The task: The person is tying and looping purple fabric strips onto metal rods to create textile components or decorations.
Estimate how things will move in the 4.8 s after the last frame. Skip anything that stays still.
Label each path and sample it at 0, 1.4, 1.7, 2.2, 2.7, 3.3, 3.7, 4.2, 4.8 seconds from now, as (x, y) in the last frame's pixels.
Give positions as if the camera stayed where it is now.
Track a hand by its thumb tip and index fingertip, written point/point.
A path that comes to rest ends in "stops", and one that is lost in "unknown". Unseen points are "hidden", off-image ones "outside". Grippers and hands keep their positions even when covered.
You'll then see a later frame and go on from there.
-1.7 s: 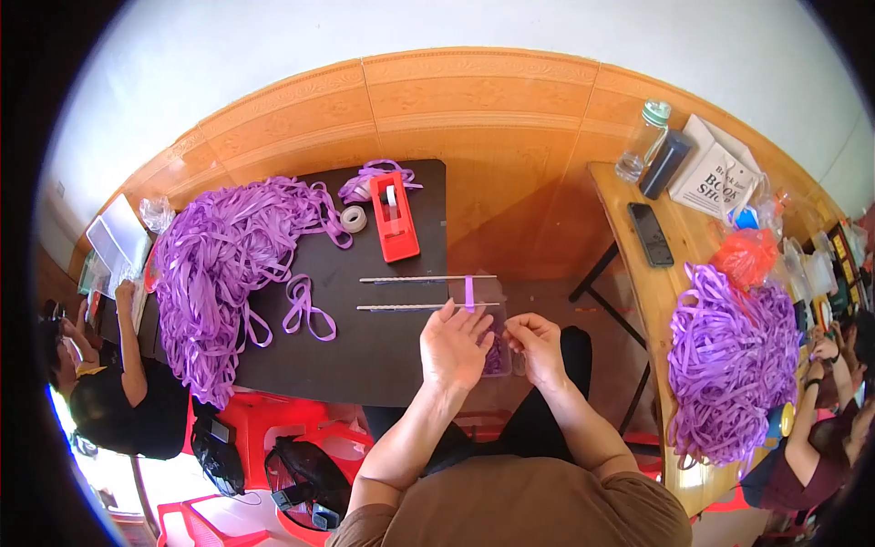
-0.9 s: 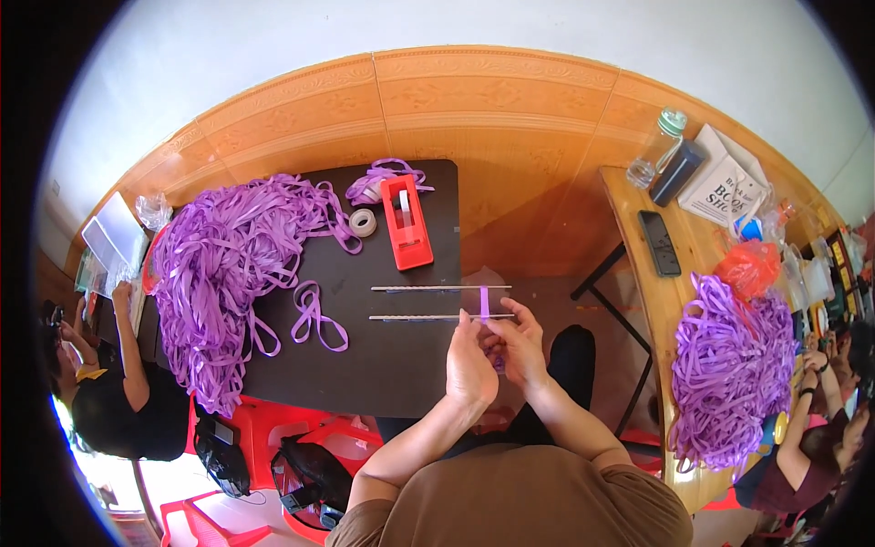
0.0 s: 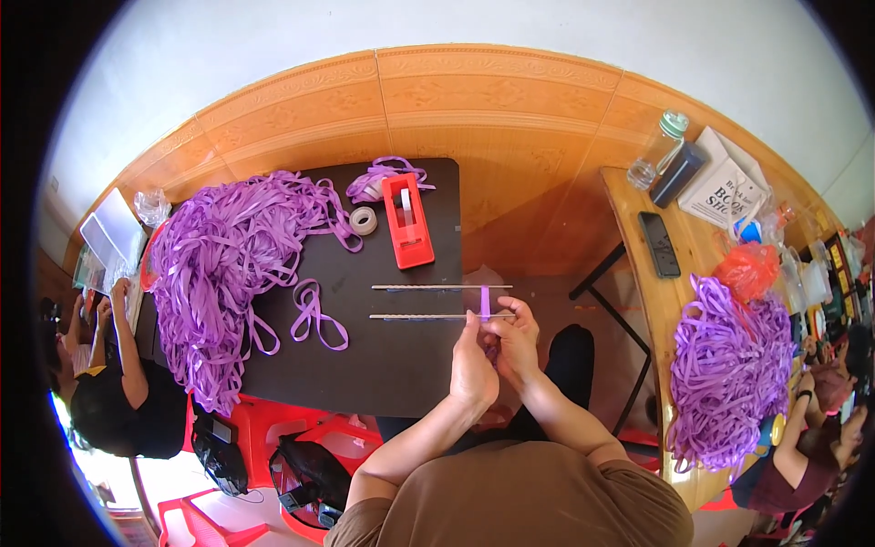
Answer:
right hand: (488, 321)/(499, 300) (409, 221)/(410, 225) (418, 252)/(422, 257) (422, 255)/(430, 259) (486, 277)/(493, 286) (491, 303)/(498, 307) (484, 303)/(500, 303) (489, 306)/(503, 306) (512, 290)/(504, 288)

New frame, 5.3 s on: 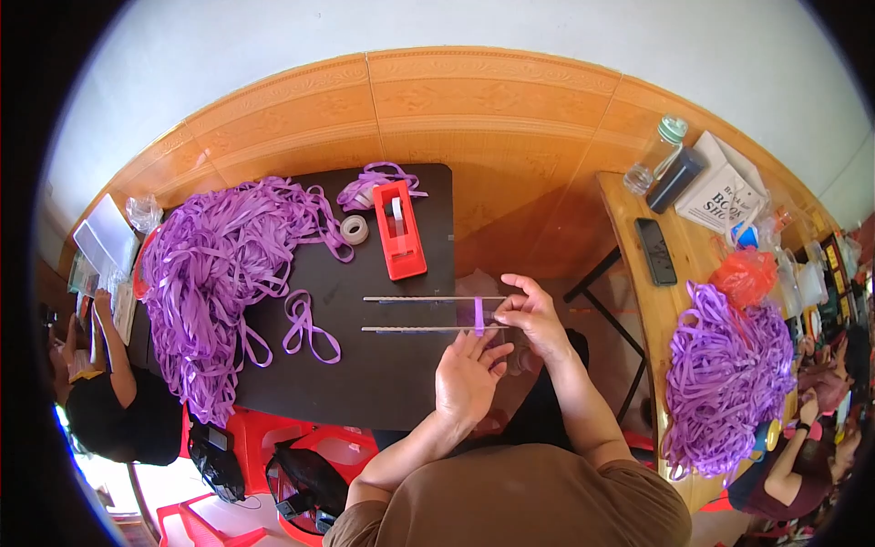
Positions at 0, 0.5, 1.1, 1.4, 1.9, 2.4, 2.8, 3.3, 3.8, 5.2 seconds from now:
right hand: (501, 316)/(504, 281) (478, 321)/(471, 285) (472, 318)/(465, 287) (506, 309)/(503, 286) (495, 301)/(479, 292) (501, 282)/(469, 286) (513, 293)/(500, 282) (466, 321)/(485, 307) (486, 311)/(491, 311) (497, 295)/(495, 278)

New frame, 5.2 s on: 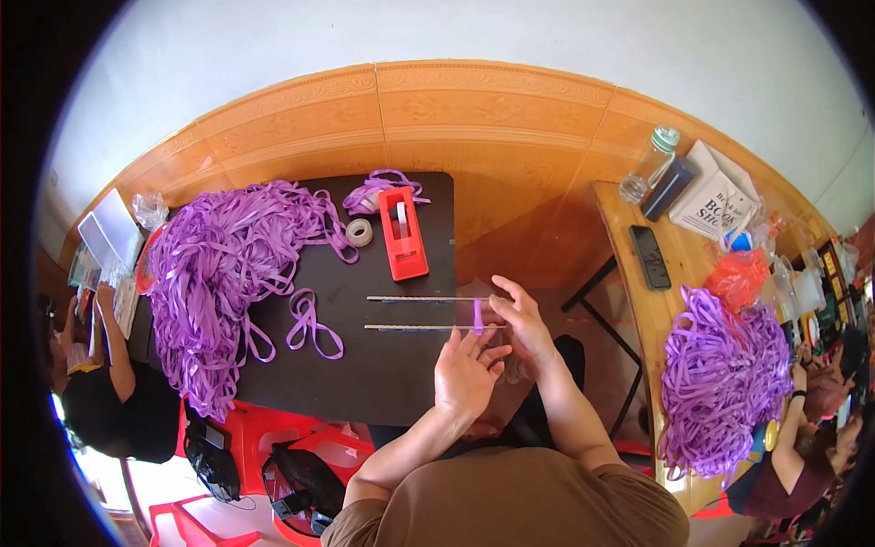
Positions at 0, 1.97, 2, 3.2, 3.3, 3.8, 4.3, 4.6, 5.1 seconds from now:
purple fabric strip: (309, 324) (322, 323) (322, 323) (499, 357) (504, 358) (493, 367) (513, 328) (491, 307) (480, 316)
left hand: (454, 331)/(487, 323) (315, 323)/(312, 321) (320, 321)/(319, 322) (495, 348)/(503, 361) (499, 350)/(509, 362) (491, 361)/(506, 358) (510, 347)/(518, 343) (494, 329)/(499, 321) (480, 340)/(490, 336)
right hand: (495, 295)/(494, 280) (516, 366)/(513, 364) (514, 366)/(511, 364) (510, 372)/(513, 339) (499, 365)/(502, 337) (518, 349)/(516, 333) (525, 307)/(517, 295) (496, 288)/(486, 274) (473, 333)/(467, 315)

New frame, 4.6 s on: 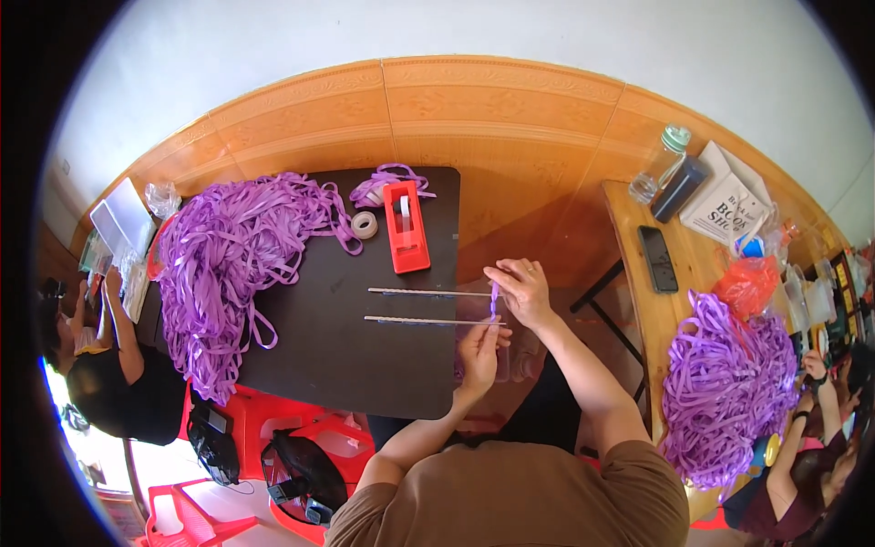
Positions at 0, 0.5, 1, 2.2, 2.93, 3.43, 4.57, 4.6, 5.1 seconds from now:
purple fabric strip: (494, 304) (482, 313) (484, 341) (481, 362) (480, 361) (483, 364) (486, 339) stops
left hand: (495, 326)/(501, 318) (481, 337)/(492, 333) (482, 391)/(493, 391) (478, 418)/(475, 416) (480, 426)/(476, 425) (482, 399)/(482, 392) (487, 356)/(500, 357) (487, 357)/(501, 357) (490, 371)/(503, 377)
right hand: (499, 285)/(488, 271) (475, 329)/(471, 311) (476, 398)/(464, 393) (471, 437)/(465, 432) (475, 436)/(470, 430) (475, 439)/(471, 435) (513, 354)/(515, 341) (510, 350)/(511, 337) (491, 356)/(480, 346)

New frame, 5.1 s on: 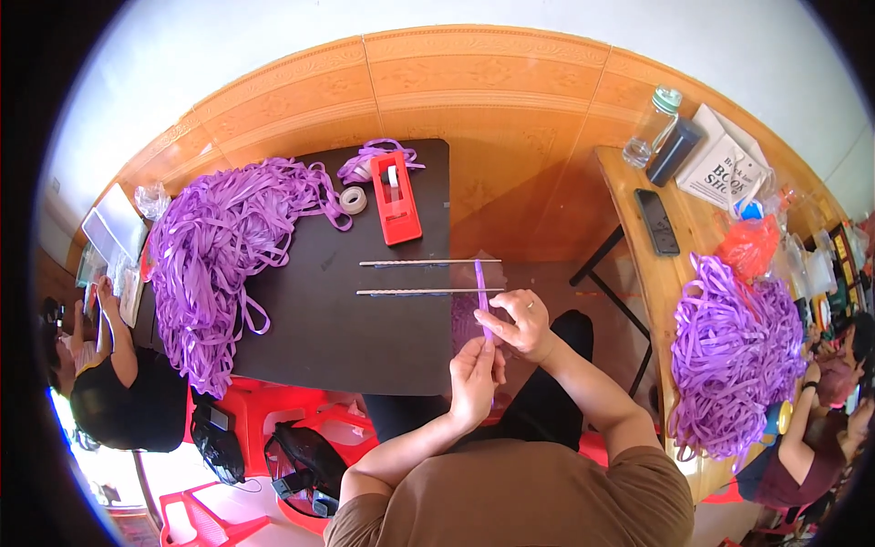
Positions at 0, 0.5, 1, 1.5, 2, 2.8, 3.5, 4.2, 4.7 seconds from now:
purple fabric strip: (484, 304) (483, 317) (474, 235) (480, 262) (476, 280) (481, 300) stops
left hand: (490, 343)/(503, 348) (493, 370)/(509, 371) (497, 385)/(516, 376) (490, 317)/(483, 295) (478, 288)/(485, 285) (480, 298)/(490, 296) (487, 340)/(489, 334) (483, 358)/(488, 359) (487, 372)/(485, 376)
right hand: (490, 327)/(478, 316) (479, 326)/(480, 319) (470, 233)/(473, 236) (473, 257)/(477, 262) (480, 327)/(482, 330) (493, 346)/(492, 336) (490, 374)/(489, 363) (509, 346)/(504, 335) (488, 352)/(482, 345)

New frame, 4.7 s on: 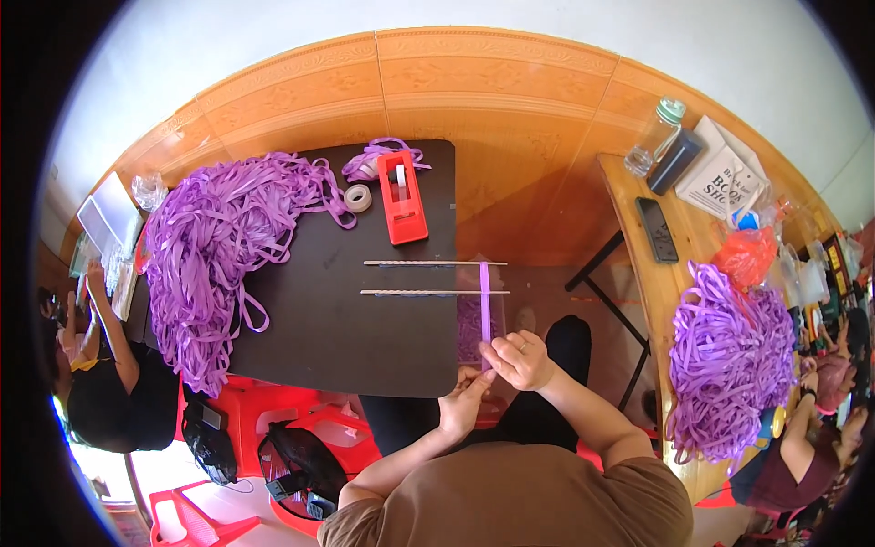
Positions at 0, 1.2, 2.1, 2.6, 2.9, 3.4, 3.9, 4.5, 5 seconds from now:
purple fabric strip: (485, 308) (482, 280) (479, 280) (483, 280) (482, 281) (486, 291) hidden hidden (485, 280)
left hand: (488, 374)/(486, 378) (482, 280)/(470, 261) (479, 296)/(485, 283) (459, 286)/(485, 301) (453, 282)/(493, 290) stops
right hand: (491, 354)/(486, 347) (481, 271)/(478, 274) (485, 305)/(479, 303) (485, 299)/(477, 306) (518, 285)/(512, 291) (416, 204)/(418, 206) (403, 213)/(404, 218) (427, 242)/(429, 245) (494, 275)/(500, 281)

